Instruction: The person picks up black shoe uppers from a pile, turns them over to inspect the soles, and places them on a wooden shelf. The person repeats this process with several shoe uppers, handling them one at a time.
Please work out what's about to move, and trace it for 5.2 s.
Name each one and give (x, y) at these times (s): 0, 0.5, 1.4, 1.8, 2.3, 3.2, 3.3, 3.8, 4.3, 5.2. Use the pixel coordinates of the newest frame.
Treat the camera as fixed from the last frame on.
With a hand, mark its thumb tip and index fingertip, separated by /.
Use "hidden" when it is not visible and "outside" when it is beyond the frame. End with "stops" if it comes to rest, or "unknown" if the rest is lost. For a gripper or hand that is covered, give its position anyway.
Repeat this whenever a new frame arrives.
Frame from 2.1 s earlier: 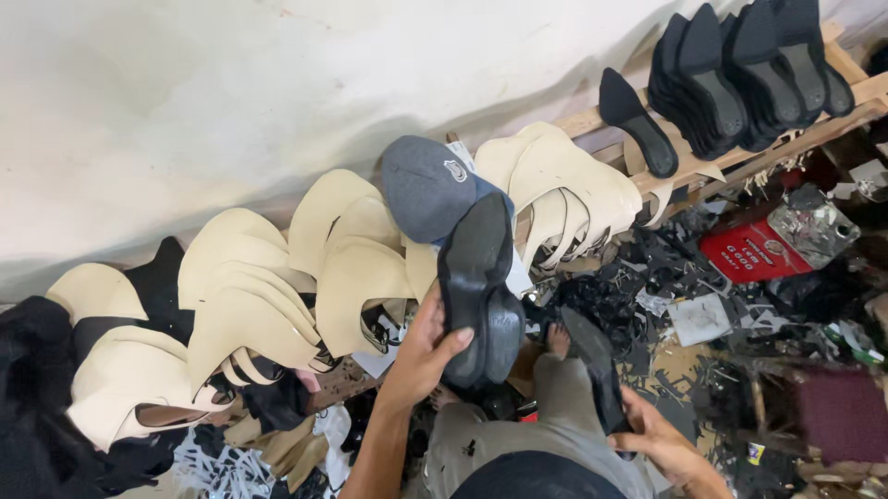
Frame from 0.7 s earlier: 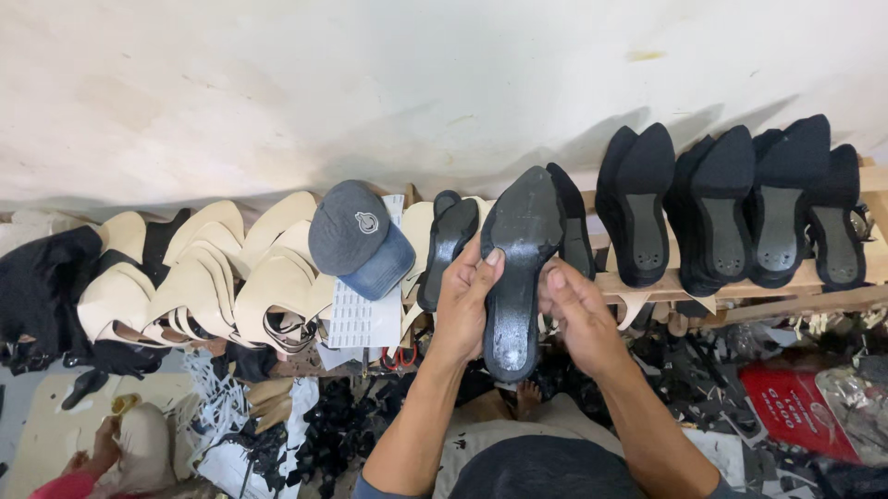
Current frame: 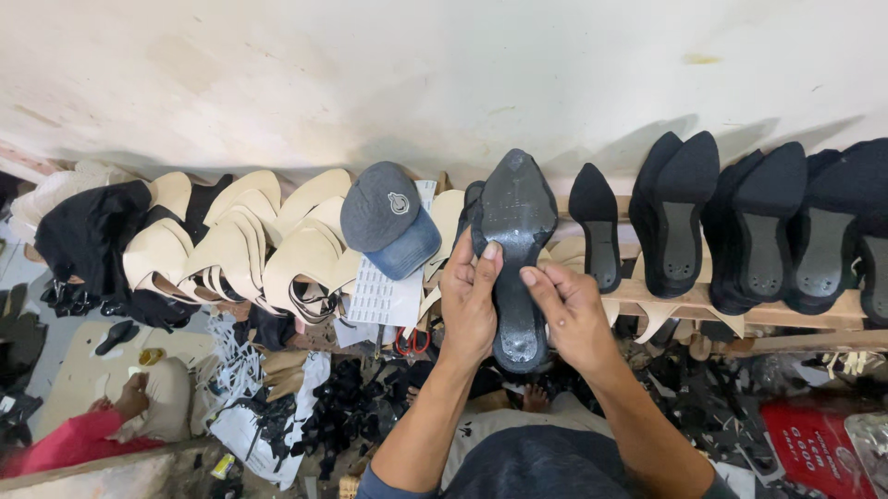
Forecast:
black pointed shoe insole: (518, 258) (543, 250) (581, 210) (597, 192) (597, 180) (555, 188) (545, 203) (586, 195) outside (883, 225)
black pointed shoe insole: (468, 229) (468, 229) (468, 229) (468, 229) (468, 229) (468, 229) (468, 229) (468, 229) (546, 193) (573, 188)
left hand: (494, 248)/(495, 215) (531, 239)/(529, 205) (568, 220)/(590, 209) (594, 255)/(595, 220) (573, 218)/(567, 185) (539, 202)/(580, 196) (531, 211)/(576, 206) (590, 213)/(608, 210) (528, 225)/(516, 203) (547, 209)/(543, 194)
right hand: (524, 277)/(530, 300) (559, 307)/(544, 324) (593, 261)/(567, 275) (604, 247)/(580, 252) (594, 241)/(587, 232) (590, 251)/(587, 235) (586, 265)/(583, 249) (601, 255)/(613, 217) outside (574, 256)/(566, 243)

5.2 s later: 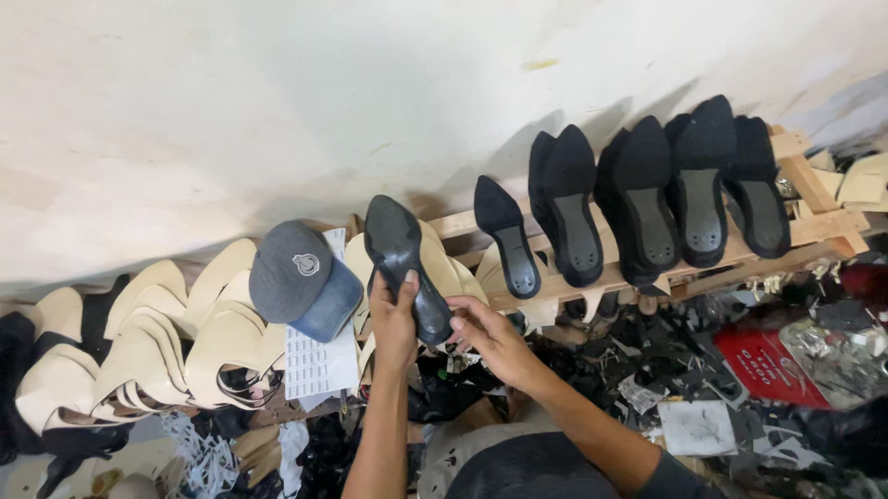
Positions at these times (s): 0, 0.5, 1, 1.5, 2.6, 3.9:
black pointed shoe insole: (405, 269) (388, 290) (396, 313) (388, 305) (335, 299) (709, 217)
black pointed shoe insole: (395, 285) (395, 285) (395, 285) (395, 285) (395, 285) (389, 267)
left hand: (412, 275)/(406, 257) (394, 290)/(426, 292) (412, 309)/(443, 307) (427, 319)/(439, 291) (370, 291)/(413, 272) (376, 291)/(378, 275)
right hand: (457, 319)/(447, 303) (453, 314)/(434, 311) (457, 301)/(453, 328) (454, 313)/(435, 319) (424, 349)/(424, 319) (540, 280)/(535, 260)

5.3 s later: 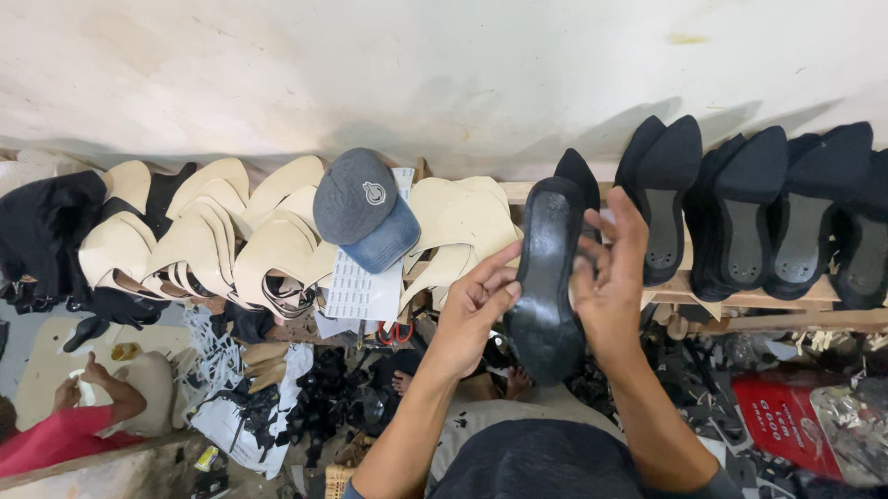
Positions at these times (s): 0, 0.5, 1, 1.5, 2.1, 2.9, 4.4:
black pointed shoe insole: (548, 280) (536, 278) (518, 268) (496, 260) (494, 268) (537, 226) (564, 261)
left hand: (520, 288)/(526, 244) (517, 283)/(509, 241) (501, 271)/(489, 235) (524, 266)/(500, 233) (494, 235)/(488, 218) (498, 248)/(537, 250) (514, 265)/(515, 226)
right hand: (571, 250)/(596, 197) (561, 244)/(541, 251) (526, 281)/(509, 294) (515, 308)/(519, 313) (532, 300)/(511, 306) (564, 270)/(540, 274) (555, 326)/(577, 278)

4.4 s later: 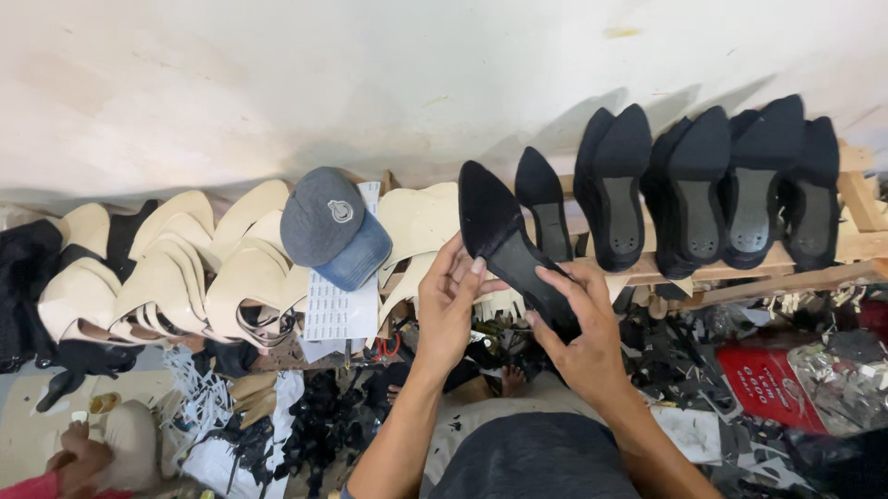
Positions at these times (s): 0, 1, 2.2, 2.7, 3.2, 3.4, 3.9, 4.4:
black pointed shoe insole: hidden hidden hidden hidden hidden hidden (261, 343) (303, 381)
black pointed shoe insole: hidden hidden hidden hidden hidden hidden (204, 412) (248, 447)
left hand: (479, 263)/(476, 226) (451, 351)/(459, 334) (235, 363)/(239, 361) (149, 329)/(143, 324) (150, 314)/(141, 312) (150, 328)/(140, 328) (220, 421)/(211, 418) (276, 455)/(260, 431)

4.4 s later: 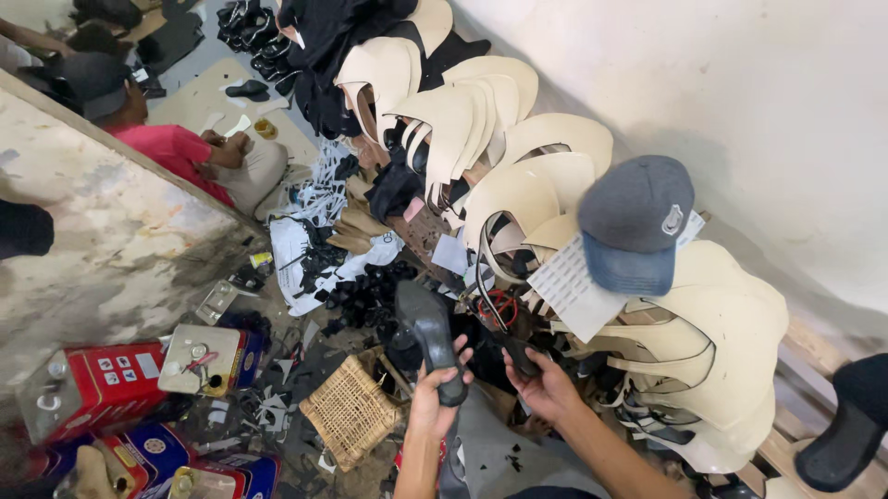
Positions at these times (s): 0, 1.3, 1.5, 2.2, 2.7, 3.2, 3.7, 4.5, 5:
black pointed shoe insole: (508, 333) outside outside outside outside outside outside outside outside
black pointed shoe insole: (433, 340) (714, 472) outside outside outside outside (772, 369) outside outside
left hand: (452, 373)/(447, 335) outside/(717, 479) outside outside outside outside (788, 383)/(772, 354) outside outside
right hand: (525, 340)/(506, 336) outside outside outside outside outside outside outside outside

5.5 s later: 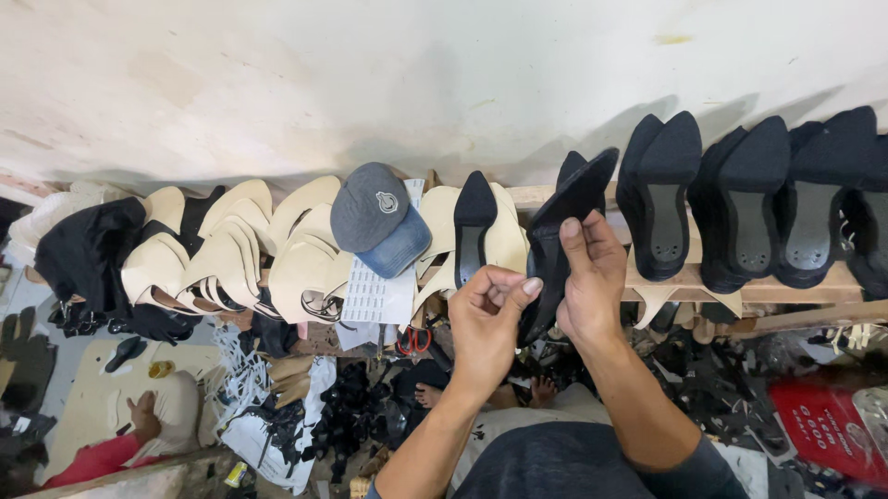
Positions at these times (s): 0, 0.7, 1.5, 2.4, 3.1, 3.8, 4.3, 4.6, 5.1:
black pointed shoe insole: (558, 247) (553, 249) (517, 237) (501, 241) (530, 246) (523, 224) (503, 234) (507, 241) (533, 215)
left hand: (537, 284)/(530, 285) (545, 288)/(535, 272) (512, 256)/(507, 234) (491, 249)/(502, 226) (519, 260)/(519, 223) (469, 252)/(524, 236) (467, 250)/(517, 246) (482, 251)/(515, 249) (496, 276)/(521, 258)
right hand: (569, 221)/(565, 219) (566, 229)/(534, 210) (529, 270)/(521, 275) (544, 265)/(528, 265) (562, 219)/(546, 243) (532, 284)/(515, 289) (516, 296)/(504, 303) (516, 295)/(503, 302) (536, 276)/(522, 279)

